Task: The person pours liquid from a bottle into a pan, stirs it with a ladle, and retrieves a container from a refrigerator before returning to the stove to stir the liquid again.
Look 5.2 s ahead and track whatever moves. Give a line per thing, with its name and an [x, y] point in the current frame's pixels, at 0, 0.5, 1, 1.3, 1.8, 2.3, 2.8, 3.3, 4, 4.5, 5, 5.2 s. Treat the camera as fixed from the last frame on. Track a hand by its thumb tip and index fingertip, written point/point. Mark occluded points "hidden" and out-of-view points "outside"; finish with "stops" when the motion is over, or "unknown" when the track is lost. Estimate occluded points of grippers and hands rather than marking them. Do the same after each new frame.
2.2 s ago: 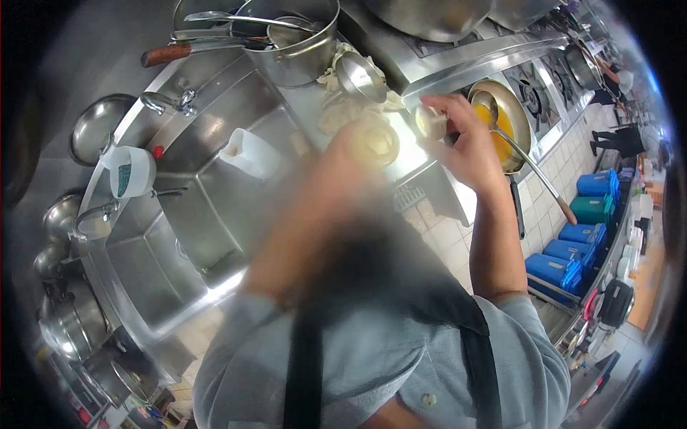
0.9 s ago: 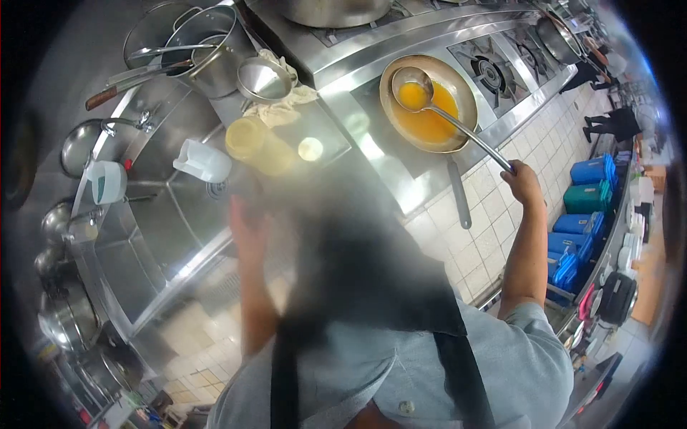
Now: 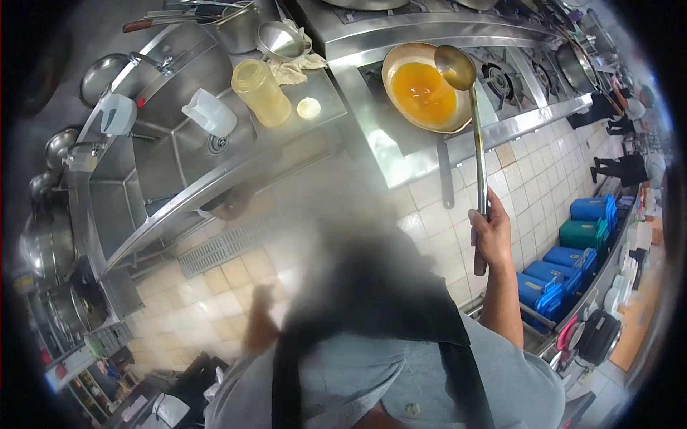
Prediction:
long metal ladle with wooden grip: [479, 156] [492, 152] [498, 145] [468, 135] hidden hidden hidden hidden hidden hidden hidden hidden
refrigerator door: hidden hidden hidden hidden hidden hidden [160, 414] [160, 414] [160, 414] outside [126, 417] [121, 411]
left hand: [276, 287]/[270, 283] [336, 252]/[325, 243] [339, 283]/[326, 282] [326, 290]/[316, 290] [282, 333]/[281, 336] [263, 338]/[267, 343] [252, 336]/[263, 336] [157, 370]/[160, 374] outside outside [143, 413]/[145, 414] [150, 403]/[152, 404]
right hand: [472, 210]/[479, 187] [498, 178]/[490, 171] [502, 179]/[498, 159] [494, 159]/[490, 138] [278, 247]/[260, 231] [151, 253]/[146, 248] [128, 337]/[126, 340] [111, 341]/[111, 340] [110, 367]/[111, 366] [104, 362]/[104, 361] [111, 395]/[112, 399] [107, 392]/[104, 391]

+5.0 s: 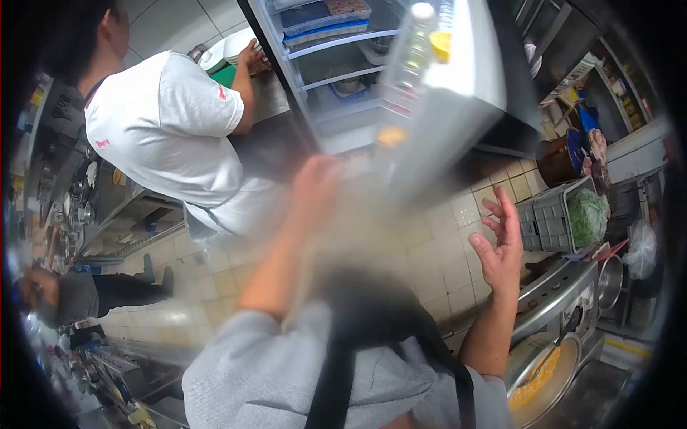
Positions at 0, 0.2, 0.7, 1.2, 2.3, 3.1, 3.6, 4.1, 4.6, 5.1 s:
refrigerator door: [451, 102] [499, 113] [498, 138] [472, 138] [467, 134] [454, 123] [423, 105] [436, 129] [470, 151] [485, 162]
plastic-wrapped yellow squeeze bottle: hidden hidden hidden hidden hidden hidden [310, 90] [333, 115] [347, 173] [338, 172]
left hand: [334, 166]/[332, 161] [338, 187]/[336, 183] [342, 130]/[339, 129] [317, 93]/[313, 92] [305, 84]/[308, 83] [299, 76]/[304, 71] [304, 85]/[310, 78] [328, 123]/[327, 116] [339, 181]/[339, 174] [332, 188]/[334, 178]
right hand: [476, 231]/[502, 193] [526, 212]/[555, 197] [570, 199]/[574, 195] [561, 181]/[568, 181] [538, 149]/[550, 152] [517, 128]/[532, 131] [463, 94]/[485, 88] [457, 130]/[483, 115] [530, 160]/[547, 148] [576, 184]/[581, 174]

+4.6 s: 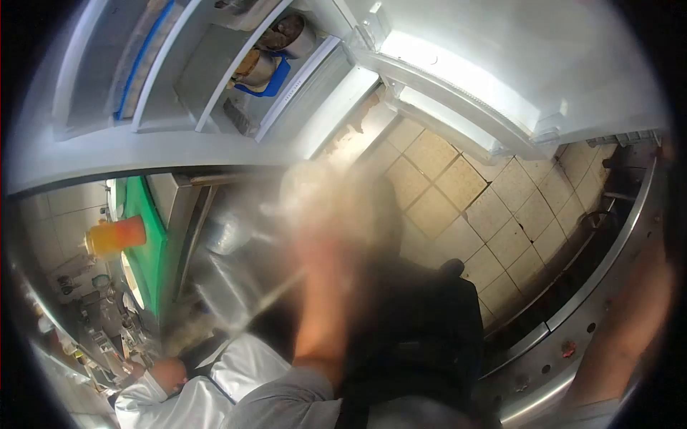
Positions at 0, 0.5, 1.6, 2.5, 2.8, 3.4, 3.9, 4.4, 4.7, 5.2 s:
refrigerator door: [505, 54] [553, 69] hidden [519, 68] [547, 93] [560, 100] [541, 40] [429, 18] [122, 299] hidden
plastic-wrapped yellow squeeze bottle: [315, 195] [286, 221] hidden hidden hidden hidden hidden hidden hidden hidden
left hand: [307, 219]/[308, 200] [286, 257]/[290, 227] unknown

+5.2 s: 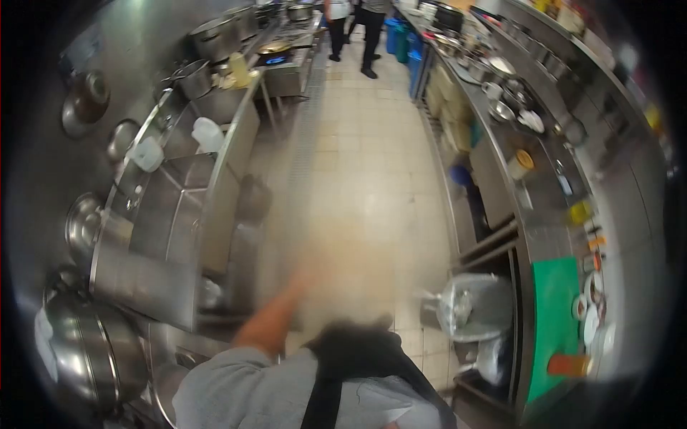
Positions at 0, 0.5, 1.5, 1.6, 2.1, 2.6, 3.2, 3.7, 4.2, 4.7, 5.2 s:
long metal ladle with wooden grip: hidden [297, 41] [297, 41] [297, 41] [297, 41] [297, 41] [306, 37] [298, 39] [307, 29] [304, 39] [309, 33]
left hand: [320, 263]/[320, 259] [298, 276]/[295, 276] [293, 156]/[291, 159] [297, 150]/[296, 155] [299, 154]/[299, 157] [289, 119]/[286, 122] [309, 58]/[308, 62] [308, 58]/[307, 60] [308, 57]/[305, 60] [305, 54]/[304, 57] [299, 57]/[296, 61]
right hand: [416, 395]/[417, 398] [451, 267]/[451, 272] [417, 167]/[420, 172] [404, 133]/[407, 138] [329, 49]/[328, 52] [321, 35]/[317, 41] [320, 33]/[312, 34] [309, 31]/[306, 34] [321, 27]/[315, 28] [313, 37]/[308, 37] [320, 27]/[315, 31]

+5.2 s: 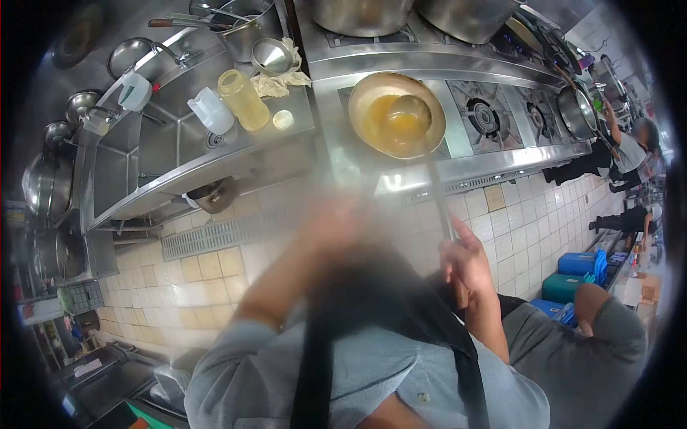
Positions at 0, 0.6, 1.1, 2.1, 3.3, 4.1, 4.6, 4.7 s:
long metal ladle with wooden grip: [439, 196] [443, 177] [425, 189] [438, 208] [435, 190] [450, 179] [482, 153] [482, 156]
left hand: [359, 195]/[362, 186] [305, 215]/[304, 210] [274, 267]/[273, 268] [423, 148]/[415, 119] [295, 201]/[319, 182] [406, 209]/[397, 207] [415, 194]/[414, 193] [416, 195]/[415, 194]
right hand: [446, 240]/[447, 215] [438, 214]/[451, 188] [442, 228]/[438, 207] [449, 261]/[454, 232] [434, 231]/[445, 208] [479, 212]/[468, 192] [508, 217]/[507, 185] [509, 217]/[507, 186]

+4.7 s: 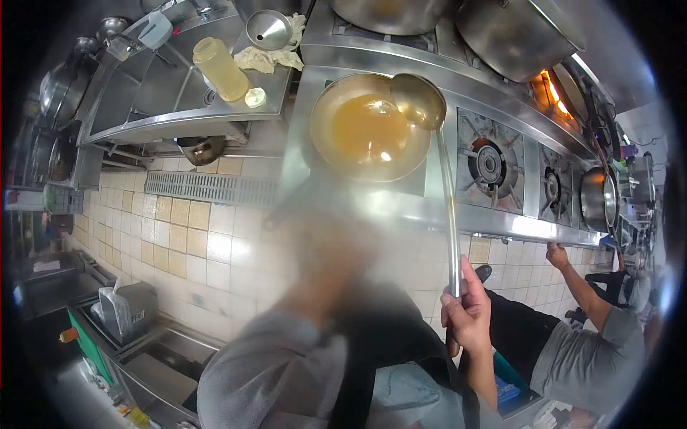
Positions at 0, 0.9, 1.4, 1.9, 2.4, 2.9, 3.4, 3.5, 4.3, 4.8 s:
long metal ladle with wooden grip: [450, 209] [444, 203] [447, 197] [427, 215] [376, 212] [407, 219] [408, 210] [396, 201] [371, 233] [370, 227]
left hand: [378, 221]/[378, 219] [379, 221]/[379, 217] [379, 222]/[377, 215] [283, 246]/[277, 236] [237, 254]/[236, 253] [234, 243]/[233, 238] [243, 275]/[241, 270] [244, 283]/[242, 278] [205, 260]/[207, 260] [216, 260]/[218, 256]
right hand: [445, 297]/[463, 258] [441, 297]/[459, 259] [434, 303]/[454, 266] [418, 279]/[435, 252] [371, 251]/[376, 231] [371, 294]/[399, 264] [393, 252]/[414, 224] [387, 240]/[408, 213] [335, 284]/[370, 256] [348, 262]/[378, 236]

